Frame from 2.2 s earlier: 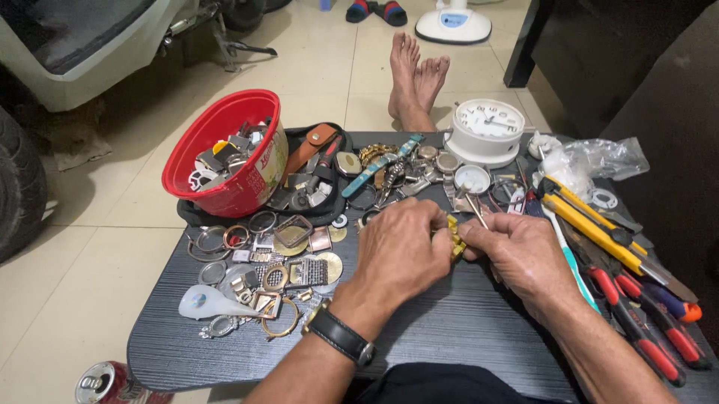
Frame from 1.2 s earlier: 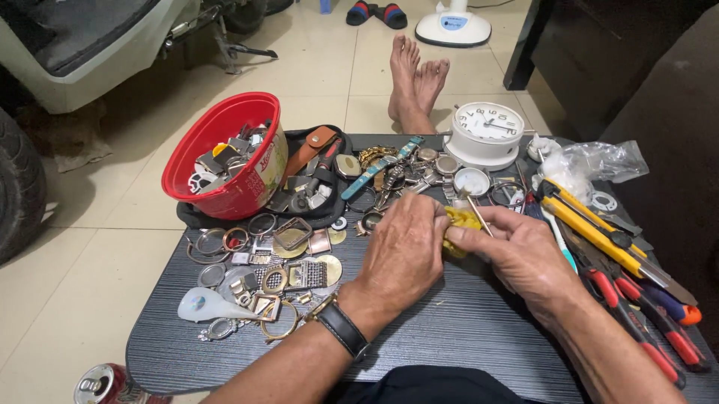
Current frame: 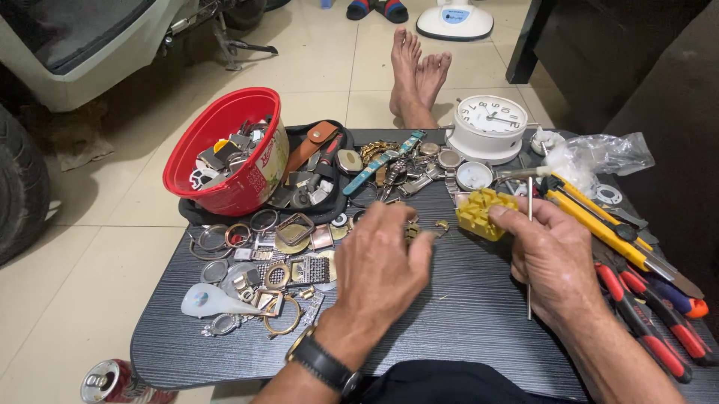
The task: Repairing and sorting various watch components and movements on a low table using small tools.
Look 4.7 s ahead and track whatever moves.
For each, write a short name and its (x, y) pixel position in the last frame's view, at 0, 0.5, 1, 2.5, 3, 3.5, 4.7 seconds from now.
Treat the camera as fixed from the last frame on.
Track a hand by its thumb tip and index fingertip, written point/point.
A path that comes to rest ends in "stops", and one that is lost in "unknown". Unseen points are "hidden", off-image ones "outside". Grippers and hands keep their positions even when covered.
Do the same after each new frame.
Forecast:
yellow plastic watch band holder: (484, 213) (464, 214) (476, 215) (471, 217) (472, 216) (473, 215) (465, 221)
small watchmaker's hammer: (529, 209) (502, 212) (517, 213) (511, 215) (515, 213) (514, 213) (509, 218)
dark-faced watch with gold links: hidden (366, 218) (371, 217) (379, 210) hidden hidden hidden
left hand: (420, 234)/(410, 213) (416, 236)/(406, 225) (349, 203)/(354, 199) (369, 226)/(360, 239) (436, 241)/(407, 223) (402, 215)/(395, 215) (427, 215)/(414, 219)
right hand: (501, 213)/(502, 206) (466, 233)/(485, 207) (481, 225)/(496, 207) (477, 225)/(491, 208) (483, 223)/(489, 210) (482, 223)/(494, 213) (477, 228)/(488, 236)

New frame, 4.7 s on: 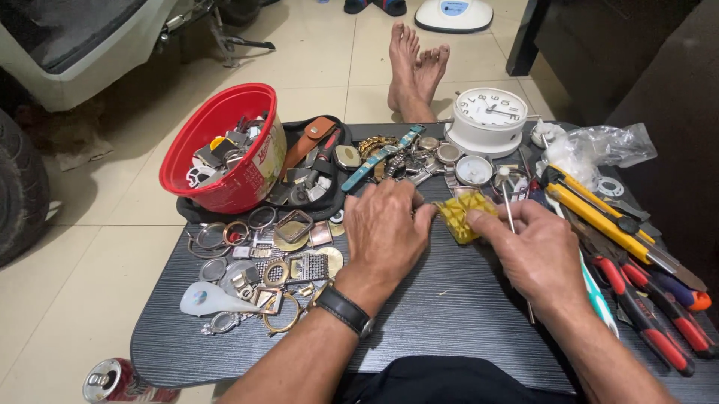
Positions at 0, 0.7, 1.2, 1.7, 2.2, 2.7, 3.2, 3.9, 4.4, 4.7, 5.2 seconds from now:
yellow plastic watch band holder: (465, 214) (480, 214) (485, 210) (530, 152) (521, 159) stops
small watchmaker's hammer: (509, 211) (523, 214) (522, 217) (553, 138) (497, 204) (496, 197) (489, 203) (518, 184) (504, 194) (520, 197) (520, 197)
yellow utility knife: (601, 223) (601, 223) (601, 223) (601, 223) (601, 223) (601, 223) (601, 223) (601, 223) (632, 216) (653, 223) (569, 193)
thin yellow screwdriver: (593, 200) (593, 200) (593, 200) (593, 200) (593, 200) (593, 200) (593, 200) (610, 201) (621, 202) (633, 208) (652, 219)
left hand: (426, 209)/(413, 214) (422, 198)/(420, 196) (416, 205)/(413, 193) (406, 206)/(403, 182) (403, 206)/(397, 183) (414, 166)/(416, 166) (388, 160)/(390, 159) (382, 169)/(373, 183) (385, 165)/(380, 175) (390, 178)/(389, 162) (385, 190)/(397, 154)
right hand: (477, 221)/(488, 229) (495, 219)/(514, 226) (478, 229)/(503, 227) (517, 157)/(550, 168) (504, 217)/(500, 208) (509, 213)/(509, 205) (502, 219)/(504, 212) (539, 197)/(532, 185) (501, 213)/(514, 212) (528, 197)/(537, 190) (584, 210)/(583, 192)

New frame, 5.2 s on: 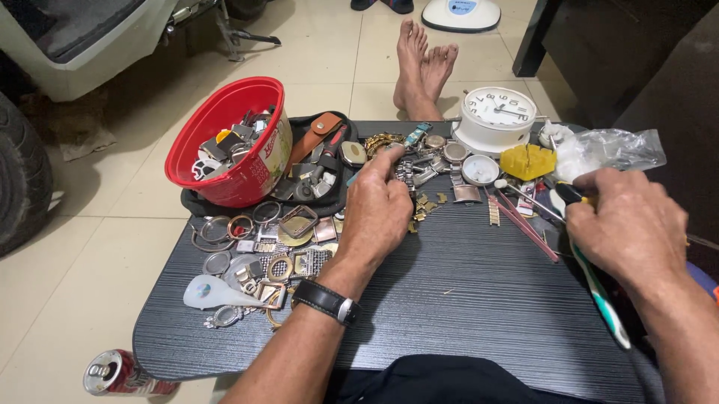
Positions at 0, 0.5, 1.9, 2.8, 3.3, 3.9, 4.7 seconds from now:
yellow utility knife: (575, 196) (572, 174) (596, 229) stops
thin yellow screwdriver: (660, 223) (679, 234) (573, 203) stops
short gold watch band piece: (493, 211) (493, 211) (494, 207) (480, 221) (480, 224) stops
left hand: (391, 188)/(403, 153) (389, 193)/(409, 155) (415, 157)/(400, 141) (396, 172)/(400, 155) (399, 164)/(402, 158) (432, 206)/(432, 203) (423, 205)/(423, 207)
right hand: (590, 213)/(589, 196) (574, 179)/(570, 155) (486, 225)/(496, 213) (486, 237)/(496, 231) (493, 234)/(500, 220) (487, 228)/(499, 215) (525, 266)/(558, 248)

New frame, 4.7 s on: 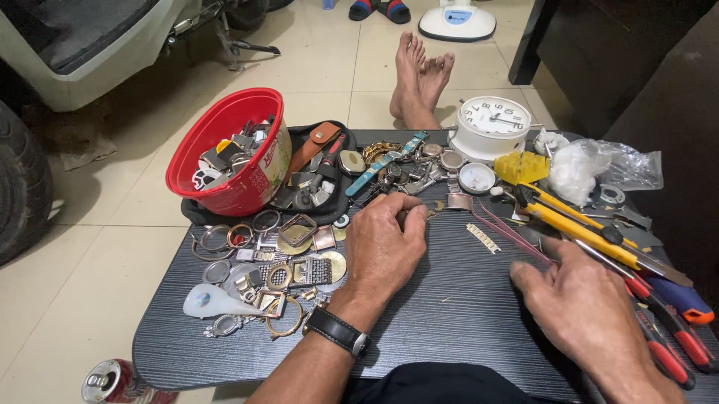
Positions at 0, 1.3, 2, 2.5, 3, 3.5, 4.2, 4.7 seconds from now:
left hand: (418, 213)/(419, 214) (377, 207)/(383, 204) (394, 207)/(379, 197) (418, 178)/(412, 179) (473, 246)/(481, 248) (432, 228)/(434, 214) (330, 237)/(311, 229) (312, 226)/(279, 218)
right hand: (520, 272)/(552, 254) (474, 266)/(480, 259) (474, 267)/(477, 268) (476, 257)/(479, 252) (499, 241)/(490, 242) (476, 243)/(472, 246) (481, 237)/(481, 249) (474, 243)/(474, 255)

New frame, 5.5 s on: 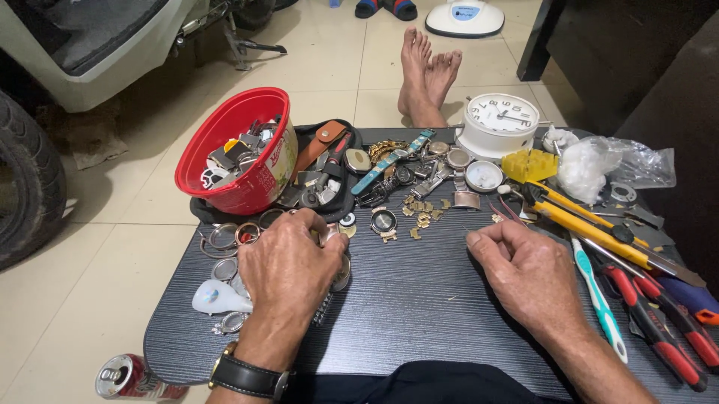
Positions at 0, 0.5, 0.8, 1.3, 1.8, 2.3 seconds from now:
round pale gold watch dial: (348, 230) (348, 230) (351, 233) (353, 235) (390, 220) (442, 232)
left hand: (338, 238)/(321, 236) (349, 233)/(335, 231) (356, 234)/(336, 231) (353, 237)/(338, 237) (383, 225)/(379, 207) (431, 234)/(439, 226)

